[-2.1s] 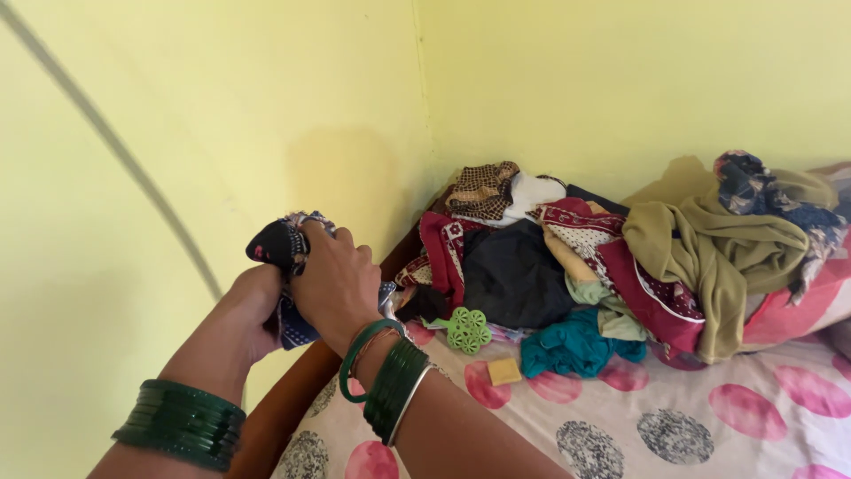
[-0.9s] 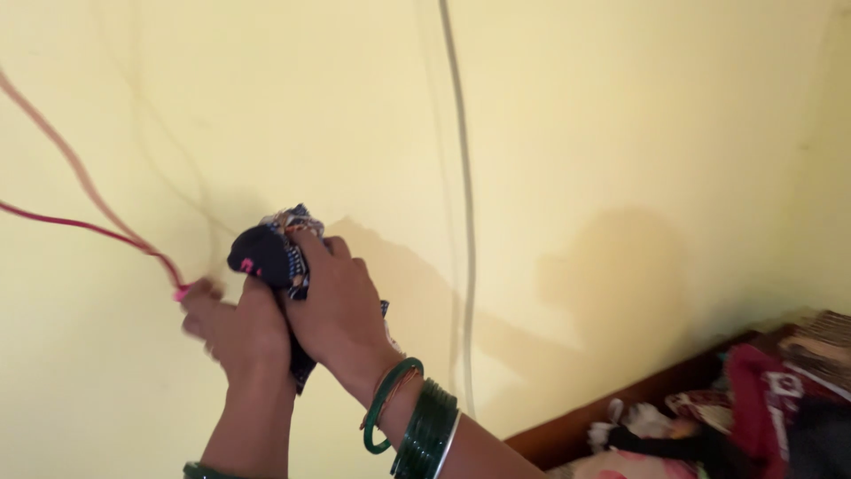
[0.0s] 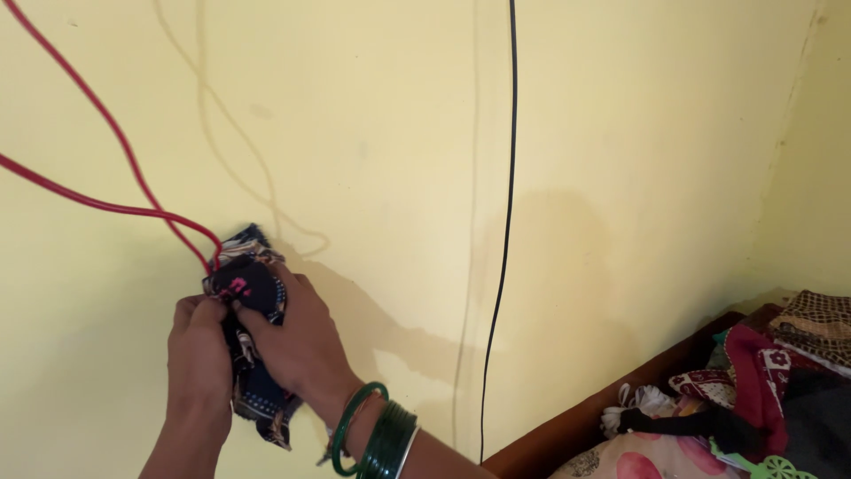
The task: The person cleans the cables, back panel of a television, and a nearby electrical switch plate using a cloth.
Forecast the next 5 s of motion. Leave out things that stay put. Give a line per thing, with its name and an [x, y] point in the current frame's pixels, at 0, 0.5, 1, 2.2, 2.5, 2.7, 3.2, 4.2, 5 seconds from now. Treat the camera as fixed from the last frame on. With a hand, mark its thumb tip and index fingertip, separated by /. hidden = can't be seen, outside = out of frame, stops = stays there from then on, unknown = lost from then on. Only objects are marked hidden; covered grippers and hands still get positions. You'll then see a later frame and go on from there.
navy patterned cloth: [253, 319] [252, 255] [256, 279] [110, 257] [156, 264] [149, 276] [134, 284] outside outside
red power cord with pink plug: [126, 193] [106, 160] [89, 182] outside outside outside outside [58, 230] outside
left hand: [213, 303]/[231, 300] [225, 263]/[249, 247] [199, 227]/[230, 226] [212, 308]/[216, 310] [23, 185]/[42, 156] [32, 115]/[66, 112] [6, 144]/[71, 142] [62, 163]/[90, 146] outside
right hand: [241, 310]/[276, 262] [249, 280]/[268, 218] [260, 238]/[291, 225] [39, 192]/[85, 161] [128, 205]/[141, 186] [140, 240]/[139, 197] [91, 178]/[115, 150] outside outside

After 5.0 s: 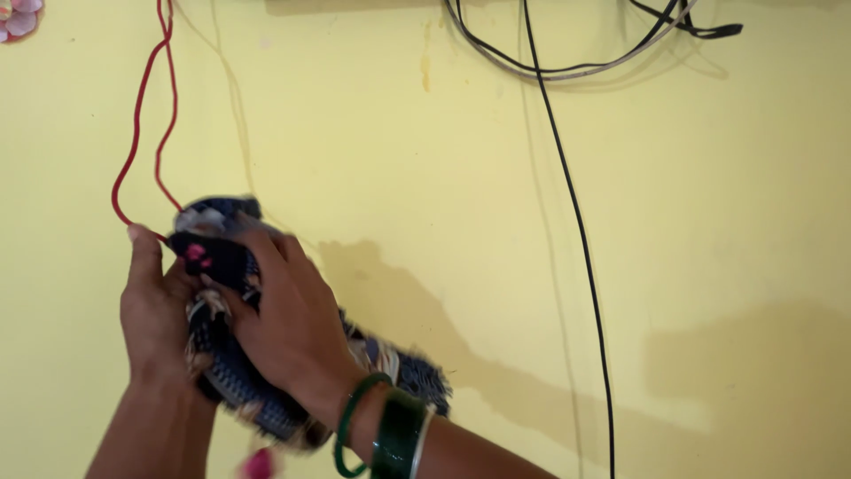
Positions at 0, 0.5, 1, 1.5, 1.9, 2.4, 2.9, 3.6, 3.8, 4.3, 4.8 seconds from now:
navy patterned cloth: [229, 319] [254, 341] [255, 271] [158, 176] [225, 225] [240, 143] [181, 47] [149, 62] [135, 37] [88, 37] outside
red power cord with pink plug: [160, 226] [179, 229] [176, 221] [192, 268] [206, 102] [178, 124] [116, 78] [101, 80] [80, 61] [44, 57] [38, 14]
left hand: [144, 236]/[227, 231] [209, 213]/[243, 227] [151, 202]/[179, 186] [136, 179]/[170, 168] [129, 80]/[224, 129] [222, 30]/[249, 39] outside outside outside outside outside
right hand: [207, 279]/[239, 217] [230, 320]/[263, 257] [249, 214]/[289, 206] [168, 156]/[179, 105] [199, 166]/[224, 135] [239, 59]/[267, 49] outside outside outside outside outside

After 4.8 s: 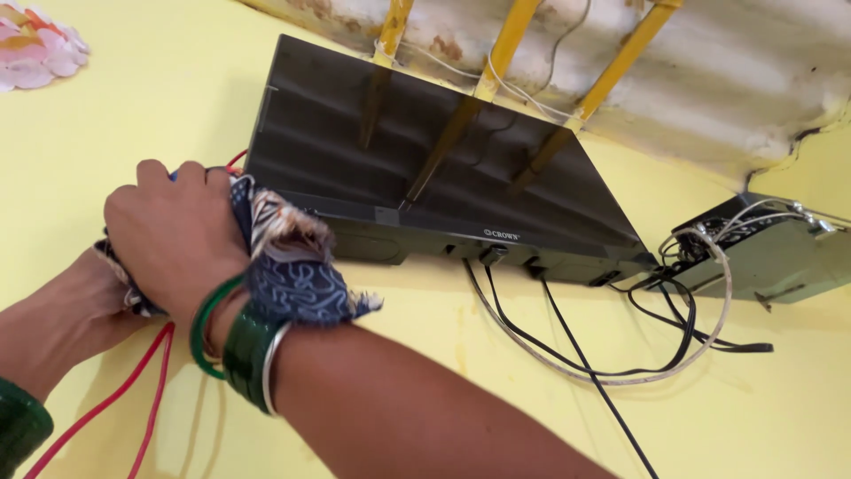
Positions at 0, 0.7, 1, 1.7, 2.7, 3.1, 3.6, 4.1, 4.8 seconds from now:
navy patterned cloth: [266, 246] [262, 244] [169, 361] [301, 375] [265, 391] outside outside outside outside
red power cord with pink plug: [165, 335] [158, 337] [125, 400] [196, 371] [369, 423] stops
left hand: [171, 242]/[194, 249] [148, 257]/[165, 260] [162, 254]/[176, 256] [236, 219]/[222, 208] [226, 284]/[231, 163] outside outside outside outside
right hand: [139, 227]/[143, 221] [114, 209]/[117, 193] [156, 270]/[161, 251] [305, 281]/[289, 224] [267, 237]/[264, 164] [32, 227]/[51, 169] unknown

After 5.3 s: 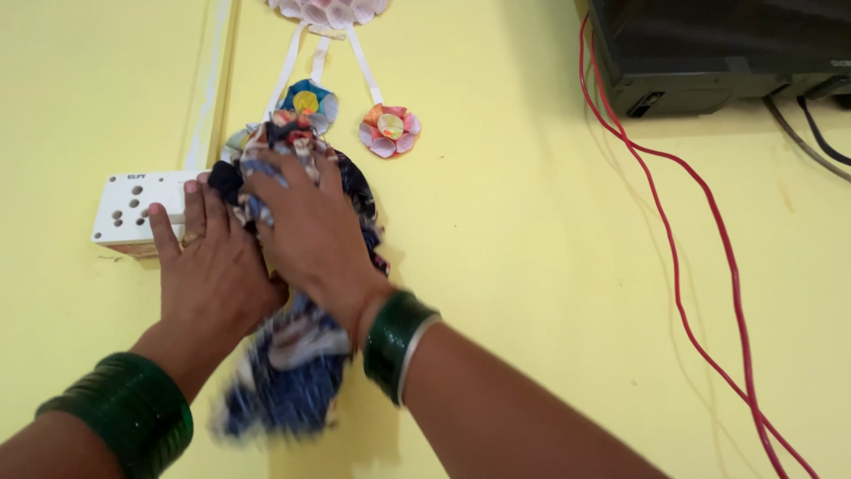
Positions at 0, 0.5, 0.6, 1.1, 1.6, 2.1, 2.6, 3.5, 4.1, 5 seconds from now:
navy patterned cloth: [295, 299] [307, 276] [284, 297] [301, 304] [305, 295] [329, 287] [324, 266] [338, 255] [323, 238] [309, 244]
left hand: [278, 270]/[226, 190] [258, 261]/[233, 186] [270, 261]/[241, 180] [261, 249]/[260, 184] [267, 243]/[266, 188] [273, 268]/[270, 178] [271, 258]/[266, 197] [265, 251]/[264, 203] [199, 245]/[181, 159] [176, 249]/[165, 140]
right hand: [257, 219]/[243, 185] [289, 163]/[295, 126] [290, 199]/[301, 154] [289, 198]/[300, 149] [281, 184]/[293, 142] [295, 178]/[303, 128] [252, 161]/[267, 129] [253, 155]/[241, 121] [232, 174]/[227, 156] [203, 149]/[215, 138]

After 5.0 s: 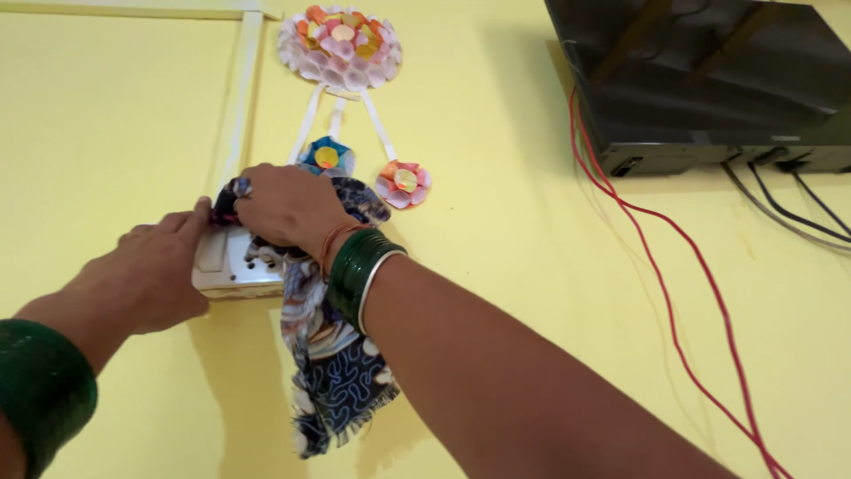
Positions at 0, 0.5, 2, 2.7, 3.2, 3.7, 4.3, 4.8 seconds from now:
navy patterned cloth: [319, 299] [253, 241] [129, 275] [103, 348] [74, 377] [66, 363] [92, 390] outside
left hand: [188, 299]/[196, 196] [205, 264]/[191, 217] [136, 149]/[123, 137] [106, 259]/[121, 269] [70, 303]/[92, 327] [90, 254]/[93, 282] [97, 298]/[93, 324] [37, 405]/[58, 403]
right hand: [238, 205]/[246, 197] [172, 183]/[204, 198] [146, 131]/[149, 129] [193, 232]/[202, 258] [195, 229]/[207, 243] [189, 221]/[200, 224] [188, 244]/[193, 254] [43, 453]/[17, 381]

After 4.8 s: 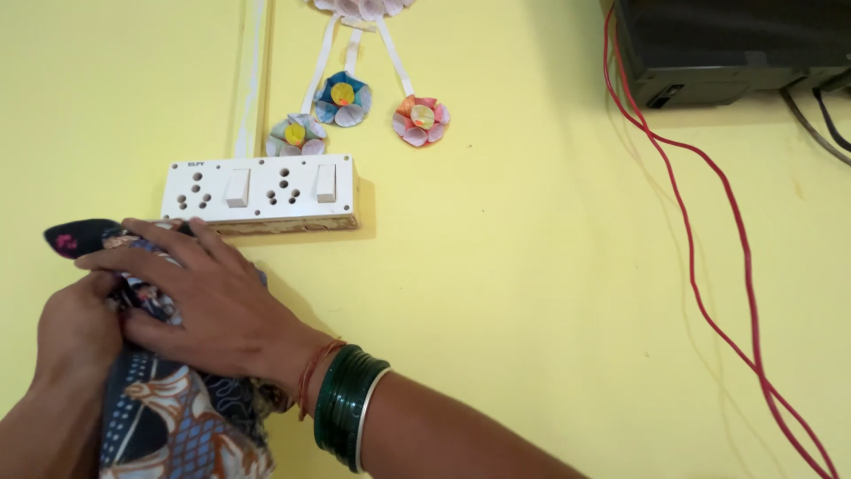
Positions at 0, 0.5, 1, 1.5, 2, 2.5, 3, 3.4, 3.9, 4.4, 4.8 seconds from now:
navy patterned cloth: [173, 366] [317, 325] [345, 310] [263, 310] [434, 292] [334, 260] [352, 258] [348, 279] [352, 241] [349, 277] [312, 243]
left hand: [112, 277]/[130, 276] [179, 281]/[168, 228] [239, 271]/[262, 203] [203, 273]/[183, 194] [288, 252]/[284, 186] [287, 226]/[278, 176] [296, 227]/[278, 169] [300, 216]/[284, 149] [313, 199]/[300, 133] [305, 224]/[281, 152] [250, 231]/[261, 177]
right hand: [125, 318]/[83, 253] [268, 285]/[237, 270] [317, 265]/[296, 247] [245, 265]/[239, 251] [386, 262]/[368, 241] [301, 167]/[293, 130] [323, 180]/[305, 152] [314, 218]/[301, 195] [341, 154]/[347, 121] [340, 227]/[333, 166] [288, 147]/[270, 114]

